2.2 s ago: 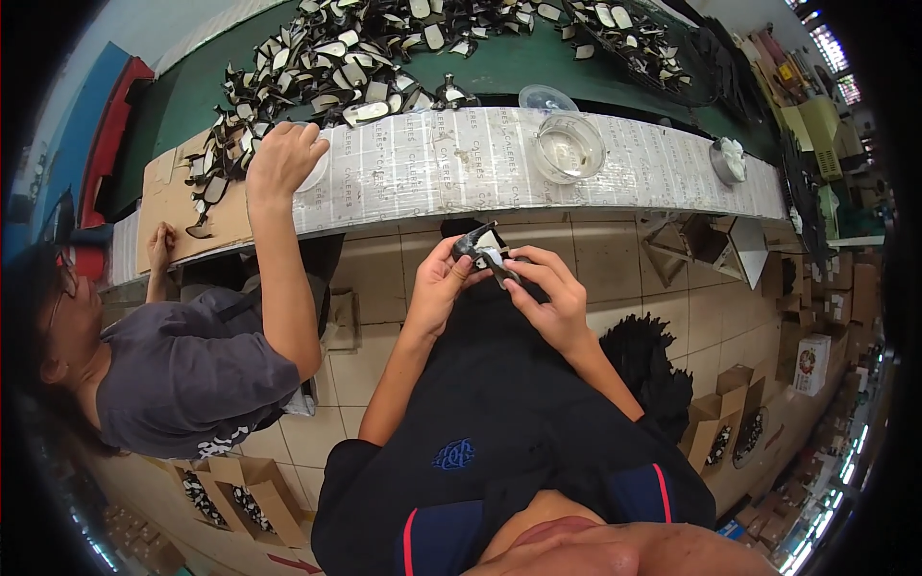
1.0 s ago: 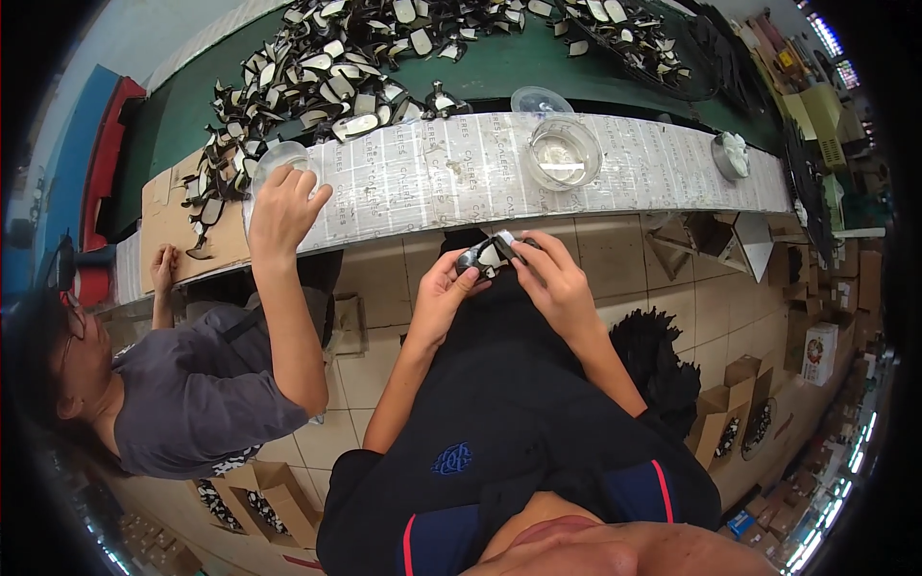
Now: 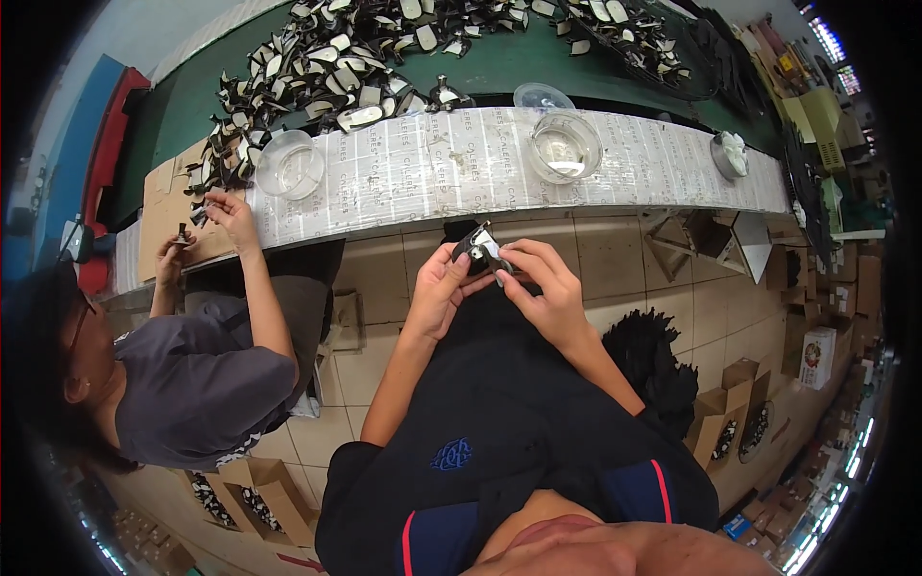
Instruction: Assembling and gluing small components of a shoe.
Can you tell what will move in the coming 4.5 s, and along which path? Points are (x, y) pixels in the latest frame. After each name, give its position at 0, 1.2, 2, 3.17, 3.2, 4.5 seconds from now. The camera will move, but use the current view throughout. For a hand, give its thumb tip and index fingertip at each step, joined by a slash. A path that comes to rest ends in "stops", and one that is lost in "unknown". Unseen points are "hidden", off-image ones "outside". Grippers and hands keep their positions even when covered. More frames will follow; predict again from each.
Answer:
metal glue applicator with white pad: (496, 256) (614, 140) (597, 136) stops
left hand: (462, 254)/(475, 248) (437, 250)/(457, 241) (759, 10)/(760, 28) unknown
right hand: (506, 276)/(506, 253) (624, 144)/(624, 135) (611, 133)/(604, 132) (624, 133)/(617, 133) stops

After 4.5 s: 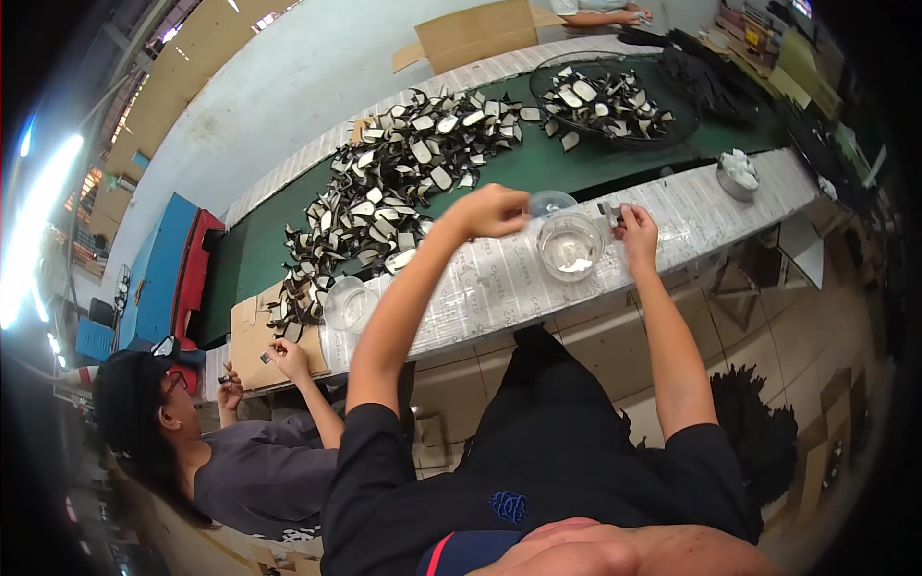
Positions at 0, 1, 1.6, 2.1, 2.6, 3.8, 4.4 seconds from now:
metal glue applicator with white pad: (611, 216) (608, 212) (618, 253) (549, 328) (538, 339) (524, 339) (545, 335)
black shoe heel with cream top: hidden hidden (497, 218) (527, 315) (525, 327) (522, 345) (528, 345)
left hand: (524, 224)/(525, 216) (461, 200)/(458, 191) (489, 226)/(486, 221) (520, 331)/(511, 310) (516, 345)/(510, 324) (514, 355)/(509, 338) (509, 359)/(509, 342)
right hand: (625, 207)/(621, 211) (624, 205)/(617, 207) (635, 257)/(633, 247) (556, 350)/(558, 333) (546, 364)/(544, 350) (540, 355)/(532, 338) (559, 350)/(555, 331)

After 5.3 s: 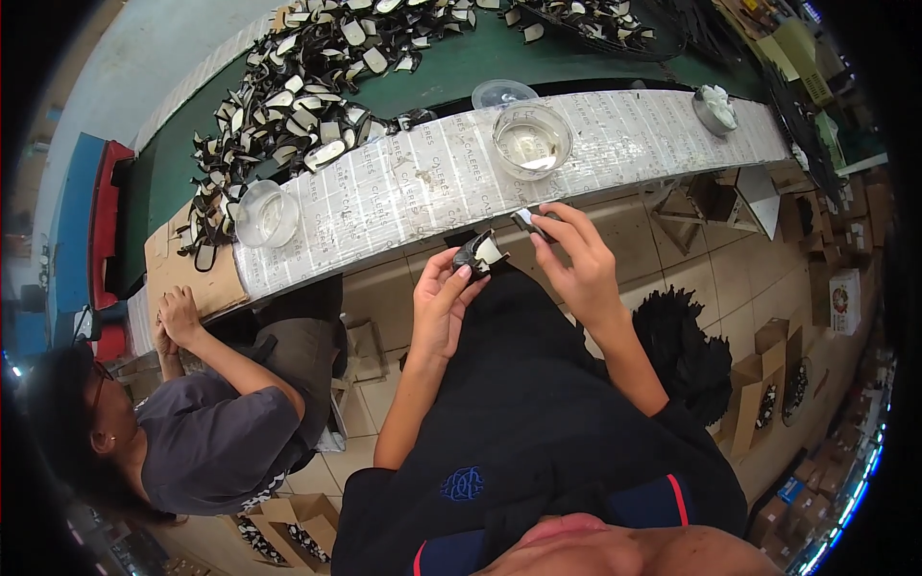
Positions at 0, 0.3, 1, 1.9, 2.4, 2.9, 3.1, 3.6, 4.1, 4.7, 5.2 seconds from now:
metal glue applicator with white pad: (529, 223) (511, 246) (529, 233) (489, 264) (568, 184) (589, 123) (580, 126) (575, 120) (583, 132) (575, 123) (604, 151)
black shoe heel with cream top: (480, 253) (477, 250) (475, 252) (474, 258) (456, 263) (439, 258) (390, 190) outside hidden hidden hidden
black shoe heel with cream top: hidden hidden hidden hidden hidden hidden hidden hidden hidden (361, 108) (417, 186)
left hand: (463, 268)/(463, 251) (458, 267)/(460, 251) (454, 268)/(457, 258) (458, 270)/(459, 253) (442, 276)/(452, 249) (439, 269)/(455, 236) (389, 201)/(399, 169) (381, 10)/(369, 5) (345, 120)/(338, 112) (369, 104)/(357, 108) (411, 193)/(408, 185)
right hand: (538, 242)/(539, 219) (520, 265)/(524, 240) (535, 252)/(540, 230) (501, 286)/(500, 263) (589, 186)/(588, 169) (604, 125)/(601, 117) (594, 130)/(594, 124) (586, 122)/(589, 119) (587, 126)/(589, 123) (589, 122)/(590, 118) (621, 153)/(618, 143)

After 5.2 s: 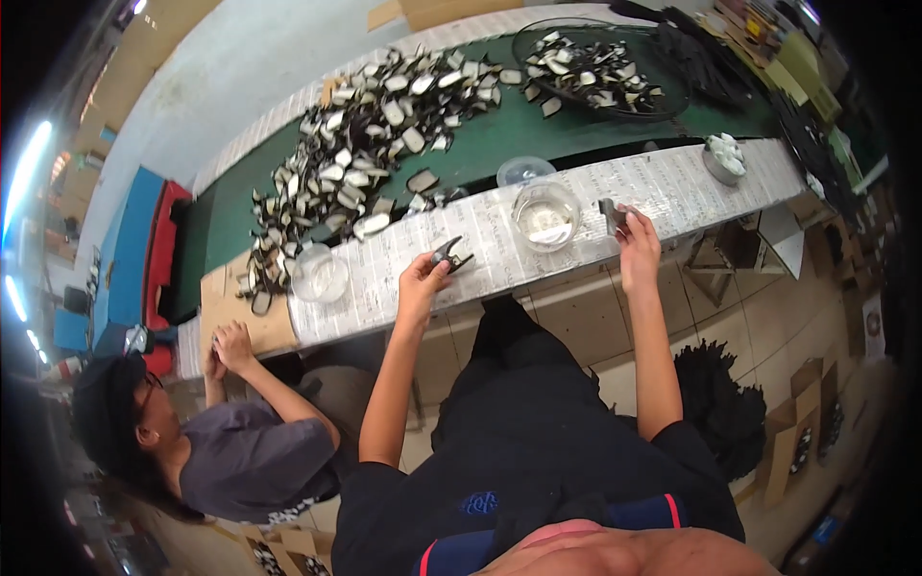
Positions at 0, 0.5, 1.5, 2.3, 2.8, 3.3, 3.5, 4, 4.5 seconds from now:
metal glue applicator with white pad: (612, 216) (546, 316) (420, 255) (422, 253) (423, 253) (420, 263) (419, 264) (419, 273) (404, 271)
black shoe heel with cream top: (448, 256) (399, 377) (445, 450) (445, 454) (444, 452) (446, 448) (448, 446) (445, 450) (386, 423)
left hand: (442, 262)/(441, 255) (395, 387)/(393, 378) (449, 451)/(443, 453) (449, 452)/(442, 455) (451, 452)/(443, 454) (453, 451)/(445, 453) (454, 451)/(447, 452) (451, 454)/(445, 455) (381, 438)/(377, 424)
right hand: (627, 217)/(625, 207) (564, 310)/(558, 302) (427, 249)/(417, 243) (428, 245)/(418, 239) (429, 246)/(420, 240) (425, 255)/(418, 249) (425, 257)/(417, 251) (427, 262)/(420, 257) (414, 256)/(406, 254)

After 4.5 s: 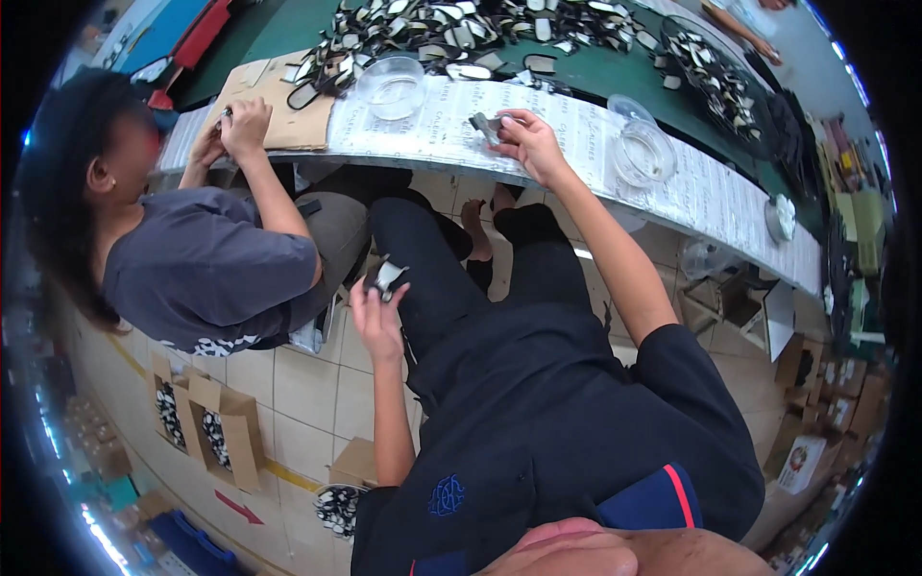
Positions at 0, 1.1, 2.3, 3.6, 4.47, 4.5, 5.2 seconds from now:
metal glue applicator with white pad: (487, 128) (484, 133) (641, 296) (659, 153) (654, 156) (654, 156) (693, 160)
black shoe heel with cream top: (386, 276) hidden (478, 57) (511, 229) (512, 229) (512, 229) (505, 233)
left hand: (373, 291)/(374, 273) (569, 269)/(566, 265) (472, 28)/(484, 34) (494, 228)/(504, 219) (491, 228)/(500, 223) (491, 228)/(499, 223) (486, 230)/(495, 228)
right hand: (506, 119)/(497, 114) (498, 127)/(490, 121) (658, 307)/(657, 295) (665, 158)/(665, 151) (661, 161)/(661, 153) (660, 161)/(661, 153) (706, 161)/(705, 154)

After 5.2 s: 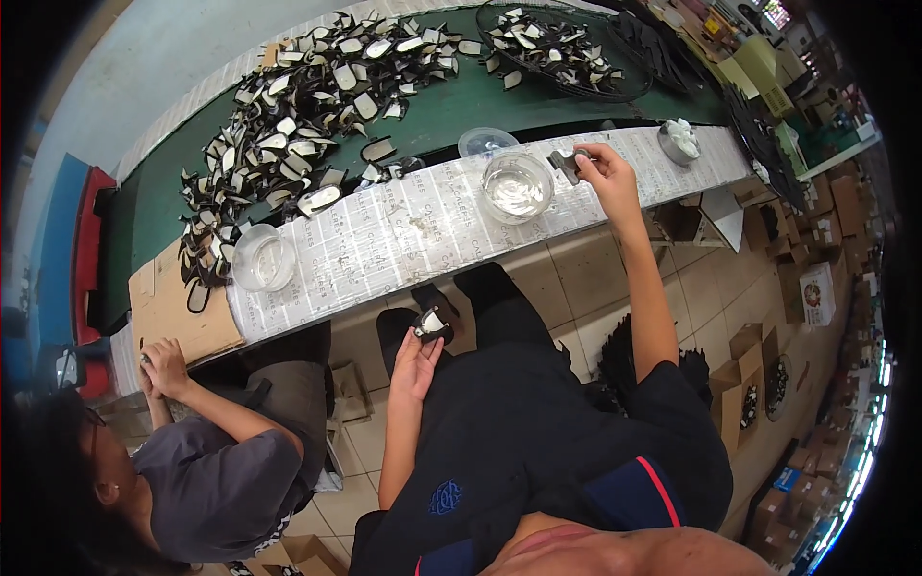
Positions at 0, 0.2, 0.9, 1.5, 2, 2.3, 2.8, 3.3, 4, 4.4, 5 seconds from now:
metal glue applicator with white pad: (566, 164) (562, 177) (577, 185) (594, 189) (506, 287) (475, 308) (472, 304) (497, 300) (510, 301) (486, 315) (460, 303)
black shoe heel with cream top: (431, 324) (434, 324) (433, 327) (437, 314) (450, 303) (450, 303) (446, 301) (427, 322) (414, 296) (437, 295) (438, 295)
left hand: (413, 332)/(420, 325) (415, 332)/(422, 325) (414, 334)/(423, 325) (425, 326)/(431, 307) (435, 314)/(442, 297) (439, 314)/(447, 298) (431, 313)/(439, 295) (419, 335)/(421, 319) (399, 314)/(409, 286) (420, 310)/(427, 280) (425, 308)/(429, 284)
right hand: (580, 159)/(575, 150) (578, 170)/(574, 163) (592, 190)/(590, 179) (608, 204)/(611, 190) (524, 308)/(526, 292) (490, 335)/(484, 317) (488, 324)/(483, 309) (514, 310)/(512, 291) (529, 322)/(540, 285) (505, 338)/(511, 328) (479, 325)/(470, 310)

